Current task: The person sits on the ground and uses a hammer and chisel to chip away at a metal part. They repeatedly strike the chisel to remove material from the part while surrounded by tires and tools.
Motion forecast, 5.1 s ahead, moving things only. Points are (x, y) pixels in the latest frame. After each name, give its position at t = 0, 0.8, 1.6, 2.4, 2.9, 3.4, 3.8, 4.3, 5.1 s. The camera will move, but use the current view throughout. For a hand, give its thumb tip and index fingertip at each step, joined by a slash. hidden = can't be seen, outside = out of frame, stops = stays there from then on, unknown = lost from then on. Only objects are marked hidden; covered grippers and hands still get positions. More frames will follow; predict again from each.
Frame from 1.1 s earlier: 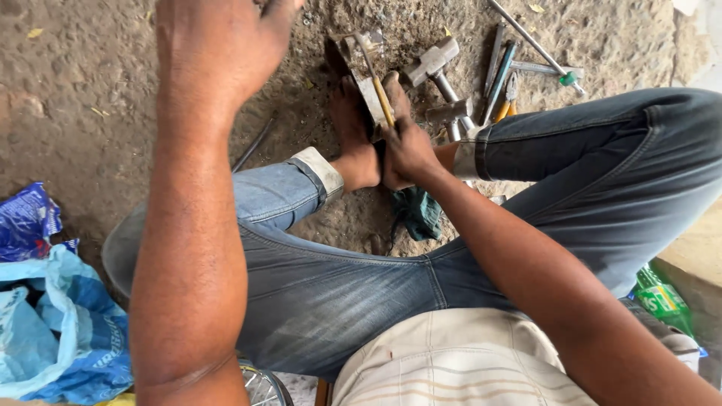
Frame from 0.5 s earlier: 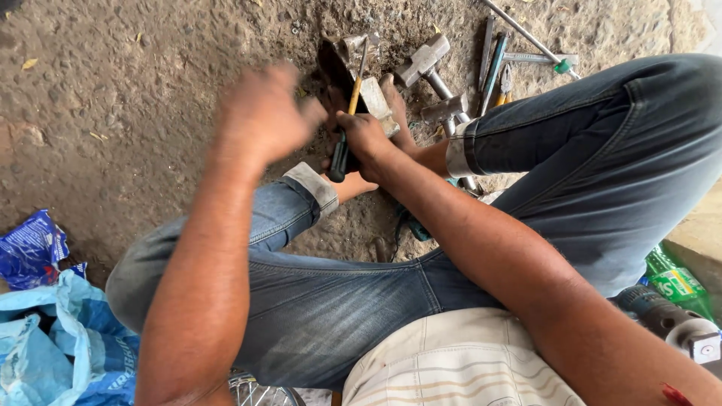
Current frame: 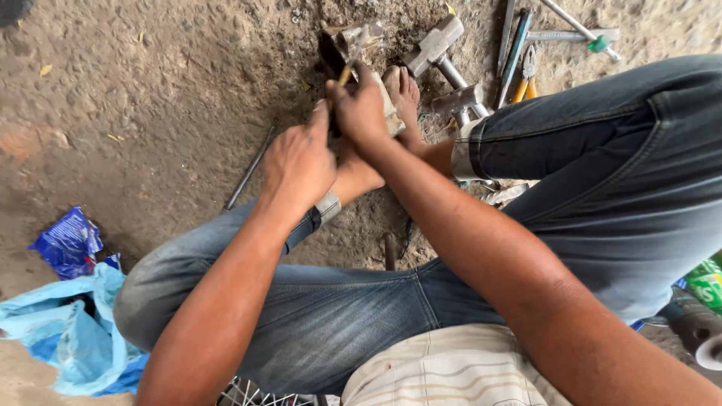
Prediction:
screwdriver with yellow shaft and green-black handle: (342, 81) (335, 96) (344, 84) (333, 97) (339, 86) (333, 87) (332, 94) (334, 97) (354, 140)
worn metal bracket part: (359, 59) (342, 69) (357, 66) (360, 78) (362, 67) (363, 69) (360, 74) (359, 74) (355, 66)
left hand: (319, 150)/(316, 104) (330, 142)/(329, 108) (338, 133)/(336, 101) (332, 150)/(325, 114) (336, 142)/(325, 105) (326, 143)/(320, 107) (330, 143)/(325, 108) (331, 153)/(316, 119) (362, 158)/(356, 127)
right hand: (332, 84)/(353, 62) (331, 88)/(355, 56) (334, 85)/(358, 53) (323, 101)/(344, 75) (328, 96)/(349, 69) (323, 97)/(343, 74) (322, 103)/(340, 80) (324, 105)/(345, 74) (343, 114)/(354, 87)

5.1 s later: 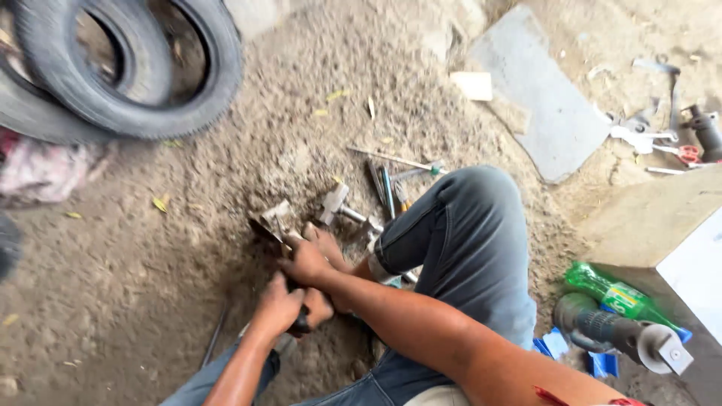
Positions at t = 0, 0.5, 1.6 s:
screwdriver with yellow shaft and green-black handle: (293, 282) (310, 251) (294, 245)
worn metal bracket part: (278, 230) (282, 250) (281, 254)
left hand: (303, 293)/(292, 272) (249, 289)/(226, 261) (241, 294)/(225, 266)
right hand: (278, 266)/(282, 244) (311, 277)/(306, 260) (297, 255)/(290, 245)

